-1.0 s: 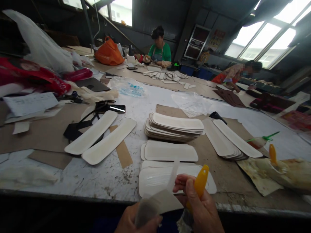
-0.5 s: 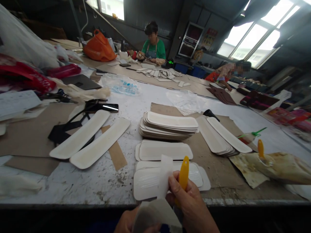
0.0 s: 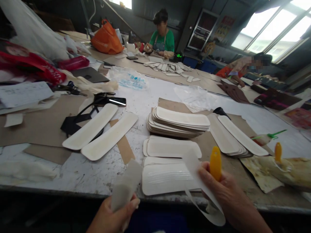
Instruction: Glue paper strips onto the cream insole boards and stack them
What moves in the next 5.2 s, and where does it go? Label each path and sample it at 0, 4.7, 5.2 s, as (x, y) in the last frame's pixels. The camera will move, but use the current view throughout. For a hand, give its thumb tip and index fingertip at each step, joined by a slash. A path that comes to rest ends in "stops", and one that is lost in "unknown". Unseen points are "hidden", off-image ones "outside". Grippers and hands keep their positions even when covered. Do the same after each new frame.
yellow-handled glue brush: (215, 170) (228, 185) (226, 171)
bunch of translucent paper strips: (125, 188) (134, 170) (137, 152)
cream insole board: (173, 179) (175, 180) (172, 166)
left hand: (140, 192)/(135, 196) (146, 175)/(131, 196) (149, 158)/(132, 177)
right hand: (188, 170)/(194, 180) (211, 177)/(217, 185) (211, 159)/(213, 170)

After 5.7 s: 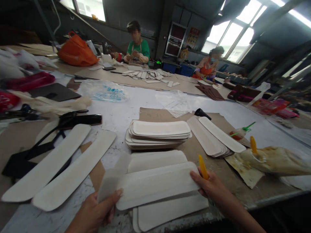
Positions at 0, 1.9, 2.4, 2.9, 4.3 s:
yellow-handled glue brush: (205, 175) (199, 173) (204, 173) (196, 160) (173, 205)
bunch of translucent paper strips: hidden hidden hidden (117, 171) (122, 207)
cream insole board: (158, 185) (153, 190) (153, 192) (157, 177) (158, 167)
right hand: (189, 171)/(196, 181) (185, 177)/(188, 174) (194, 170)/(198, 182) (189, 159)/(193, 171) (165, 199)/(165, 202)

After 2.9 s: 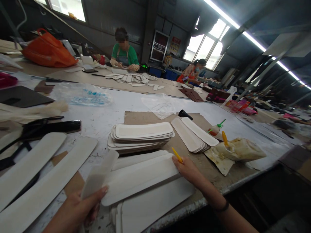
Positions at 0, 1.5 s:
yellow-handled glue brush: (178, 157) (156, 202)
bunch of translucent paper strips: (97, 178) (103, 215)
cream insole board: (141, 178) (142, 168)
left hand: (109, 184)/(92, 215) (116, 217)/outside
right hand: (172, 157)/(176, 168) (148, 197)/(149, 202)

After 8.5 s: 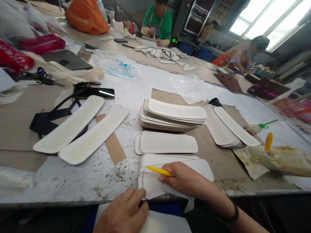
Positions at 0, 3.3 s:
yellow-handled glue brush: (164, 172) (242, 186)
cream insole board: (176, 178) (184, 176)
left hand: (138, 206)/(146, 208) (131, 180)/(132, 177)
right hand: (161, 178)/(168, 184) (222, 175)/(218, 179)

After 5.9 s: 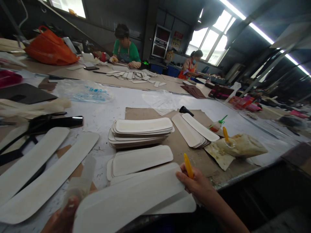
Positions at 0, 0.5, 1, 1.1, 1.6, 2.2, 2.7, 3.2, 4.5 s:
yellow-handled glue brush: (190, 172) (189, 166) (184, 154) (181, 151) (176, 150) (194, 170) (210, 175) (172, 170) (148, 186)
bunch of translucent paper strips: hidden hidden (103, 163) (106, 156) (116, 152) (105, 175) (107, 191) (108, 194) (106, 195)
cream insole board: (131, 198) (139, 184) (144, 168) (144, 163) (146, 158) stops
right hand: (177, 172)/(182, 177) (177, 159)/(181, 170) (175, 155)/(177, 161) (175, 154)/(175, 160) (175, 153)/(175, 155) (192, 174)/(194, 179) (199, 172)/(199, 179) (172, 176)/(175, 174) (144, 179)/(142, 188)

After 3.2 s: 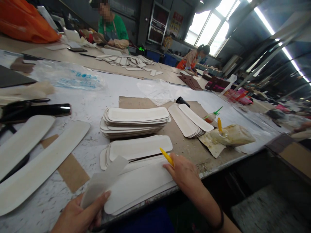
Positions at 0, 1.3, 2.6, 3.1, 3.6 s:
yellow-handled glue brush: (168, 159) (144, 174) (144, 211) (181, 184) (138, 216)
left hand: (112, 189)/(98, 219) (108, 191)/(102, 214) unknown
right hand: (167, 164)/(170, 162) (139, 168)/(138, 177) (142, 196)/(139, 195) (169, 180)/(165, 177) (126, 221)/(122, 212)

